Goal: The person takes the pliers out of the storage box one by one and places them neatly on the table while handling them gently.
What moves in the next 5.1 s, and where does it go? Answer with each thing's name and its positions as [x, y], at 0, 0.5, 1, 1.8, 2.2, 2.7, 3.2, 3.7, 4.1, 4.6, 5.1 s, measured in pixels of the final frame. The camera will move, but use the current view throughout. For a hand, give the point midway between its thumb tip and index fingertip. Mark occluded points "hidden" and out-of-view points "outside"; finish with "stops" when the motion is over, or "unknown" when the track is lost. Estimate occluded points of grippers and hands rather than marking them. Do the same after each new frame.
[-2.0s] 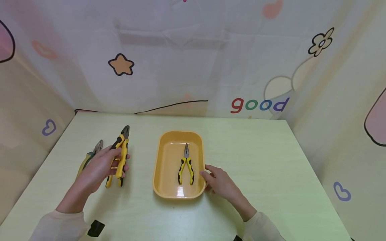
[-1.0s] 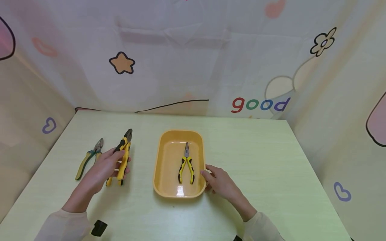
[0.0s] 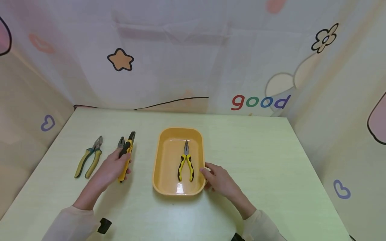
yellow and black combination pliers: [127, 153] [128, 155] [131, 157] [136, 157] stops
left hand: [137, 152] [138, 152] [138, 151] [141, 153] [142, 153] [145, 157] [146, 159] [147, 160] [147, 158] [151, 150] [164, 149]

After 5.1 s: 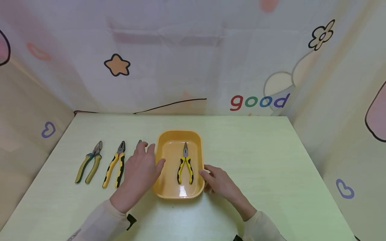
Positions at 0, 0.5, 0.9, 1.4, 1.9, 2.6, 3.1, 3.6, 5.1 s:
yellow and black needle-nose pliers: [185, 162] [185, 162] [185, 162] [185, 162] [186, 162] [186, 162] [183, 166] [176, 165] [177, 161]
left hand: [163, 152] [178, 156] [187, 162] [190, 166] [193, 171] [189, 172] [187, 172] [182, 163] [180, 162]
right hand: [200, 166] [200, 166] [200, 166] [200, 167] [200, 168] [200, 167] [199, 167] [199, 168] [201, 176]

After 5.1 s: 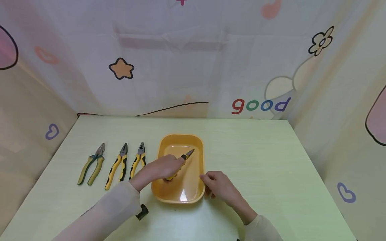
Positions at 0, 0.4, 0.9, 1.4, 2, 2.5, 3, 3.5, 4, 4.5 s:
yellow and black needle-nose pliers: [180, 163] [168, 158] [153, 153] [136, 150] [115, 146] [101, 145] [84, 146] [73, 148] [67, 150] [63, 151]
left hand: [182, 164] [172, 160] [159, 155] [143, 153] [124, 147] [113, 146] [96, 145] [85, 147] [78, 149] [74, 150]

